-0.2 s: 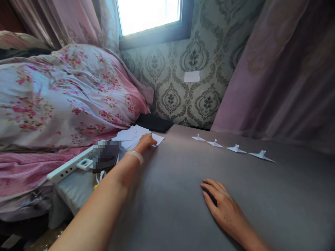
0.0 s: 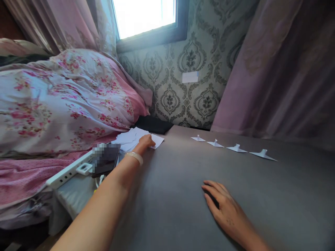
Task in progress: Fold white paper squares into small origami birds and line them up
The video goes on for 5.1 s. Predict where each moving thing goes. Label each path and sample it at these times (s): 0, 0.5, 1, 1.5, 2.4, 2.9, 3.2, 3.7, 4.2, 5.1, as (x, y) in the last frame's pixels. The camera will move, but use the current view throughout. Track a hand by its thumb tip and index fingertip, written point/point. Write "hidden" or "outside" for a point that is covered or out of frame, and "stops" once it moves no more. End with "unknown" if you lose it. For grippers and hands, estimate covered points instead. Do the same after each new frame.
white paper square: (157, 141) (157, 137) (157, 135) (157, 132) (213, 176) (213, 184) (219, 175) (206, 170) (212, 186) (211, 183)
right hand: (207, 195)/(201, 188) (207, 194)/(201, 188) (207, 195)/(201, 188) (207, 195)/(201, 188) (223, 184)/(222, 188) (219, 185)/(217, 187) (228, 180)/(221, 182) (231, 186)/(233, 170) (226, 197)/(218, 195) (224, 188)/(231, 197)

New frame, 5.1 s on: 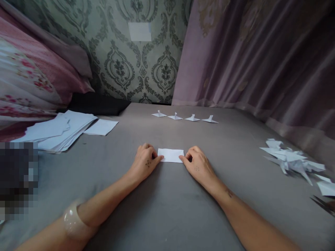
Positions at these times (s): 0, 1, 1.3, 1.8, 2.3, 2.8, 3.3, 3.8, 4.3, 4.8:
white paper square: (171, 155) (170, 155) (174, 155) (175, 153) (183, 175) (189, 184) (176, 157) (171, 162) (178, 155) (173, 161)
left hand: (162, 156)/(157, 158) (153, 158)/(155, 159) (171, 163)/(174, 158) (169, 159)/(169, 160) (180, 164)/(180, 168) (186, 175)/(184, 177) (173, 155)/(172, 155) (165, 148)/(165, 150) (164, 161)/(175, 157) (165, 166)/(169, 167)
right hand: (182, 156)/(187, 162) (185, 162)/(183, 162) (185, 160)/(182, 163) (182, 161)/(178, 154) (182, 160)/(180, 160) (184, 158)/(185, 164) (174, 164)/(173, 170) (172, 168)/(173, 181) (177, 161)/(175, 168) (181, 180)/(178, 163)

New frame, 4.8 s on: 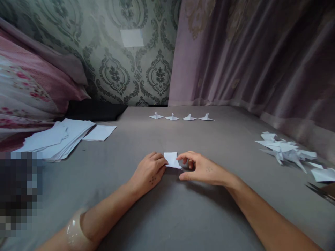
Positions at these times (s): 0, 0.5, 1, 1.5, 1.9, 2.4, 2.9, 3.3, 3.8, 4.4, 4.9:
white paper square: (172, 160) (171, 158) (170, 158) (170, 158) (170, 158) (170, 159) (172, 160) (173, 168) (175, 156) (173, 156) (173, 161)
left hand: (165, 165)/(169, 166) (168, 160)/(166, 165) (166, 158)/(164, 165) (165, 158)/(163, 159) (173, 173)/(173, 162) (166, 159)/(166, 161) (169, 164)/(166, 158) (171, 164)/(169, 163) (166, 156)/(173, 156) (169, 170)/(175, 170) (168, 162)/(170, 163)
right hand: (180, 177)/(177, 162) (177, 158)/(179, 167) (176, 157)/(179, 164) (176, 158)/(180, 163) (178, 164)/(165, 155) (178, 159)/(172, 151) (175, 161)/(173, 150) (176, 163)/(175, 162) (183, 156)/(176, 153) (184, 156)/(180, 149) (180, 161)/(177, 163)

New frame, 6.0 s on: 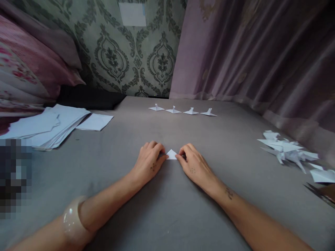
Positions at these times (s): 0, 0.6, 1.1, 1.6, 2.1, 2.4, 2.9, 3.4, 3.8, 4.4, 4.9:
white paper square: (171, 155) (171, 155) (172, 155) (171, 153) (174, 147) (175, 152) (176, 154) (177, 154) (177, 163) (174, 157) (172, 150)
left hand: (166, 154)/(164, 154) (159, 166)/(165, 166) (169, 160)/(162, 167) (172, 157)/(168, 150) (172, 152)/(169, 152) (170, 154)/(174, 151) (175, 157)/(173, 146) (175, 158)/(175, 147) (183, 174)/(180, 141) (174, 151)/(171, 143) (170, 143)/(169, 146)
right hand: (178, 155)/(179, 157) (186, 166)/(175, 162) (185, 165)/(183, 169) (175, 156)/(180, 156) (188, 143)/(182, 149) (179, 157)/(178, 153) (186, 149)/(182, 154) (182, 154)/(178, 150) (179, 154)/(180, 148) (179, 153)/(180, 151) (175, 163)/(177, 150)

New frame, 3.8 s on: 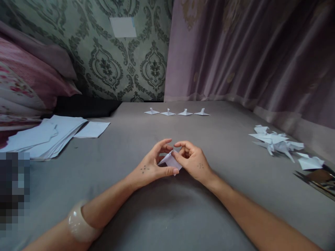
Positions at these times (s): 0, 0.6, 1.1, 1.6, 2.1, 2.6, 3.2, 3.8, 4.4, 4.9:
white paper square: (171, 162) (168, 157) (166, 150) (170, 156) (170, 157) (169, 150) (169, 150) (168, 150) (171, 146) (172, 145)
left hand: (177, 171)/(173, 140) (168, 150)/(165, 144) (164, 144)/(164, 146) (166, 146)/(171, 151) (166, 146)/(171, 151) (178, 163)/(169, 138) (163, 147)/(157, 141) (172, 165)/(172, 156) (171, 160)/(170, 163) (173, 152)/(172, 154)
right hand: (172, 153)/(174, 147) (173, 152)/(174, 150) (169, 161)/(170, 149) (176, 149)/(176, 149) (176, 148)/(175, 149) (171, 155)/(173, 158) (178, 146)/(180, 143) (184, 151)/(174, 151) (185, 160)/(180, 159) (184, 155)/(183, 158)

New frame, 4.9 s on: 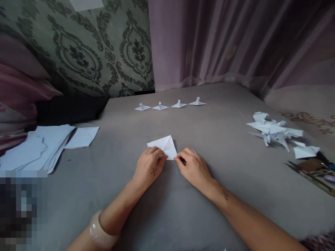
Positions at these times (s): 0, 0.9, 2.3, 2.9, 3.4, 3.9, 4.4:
left hand: (165, 156)/(165, 157) (165, 157)/(163, 147) (163, 155)/(164, 152) (166, 162)/(170, 161) (166, 165)/(178, 161) (157, 160)/(165, 162) (156, 160)/(165, 160)
right hand: (177, 158)/(177, 160) (177, 163)/(169, 166) (173, 168)/(167, 163) (187, 161)/(179, 162) (187, 159)/(181, 160) (170, 176)/(167, 163) (155, 174)/(162, 162)

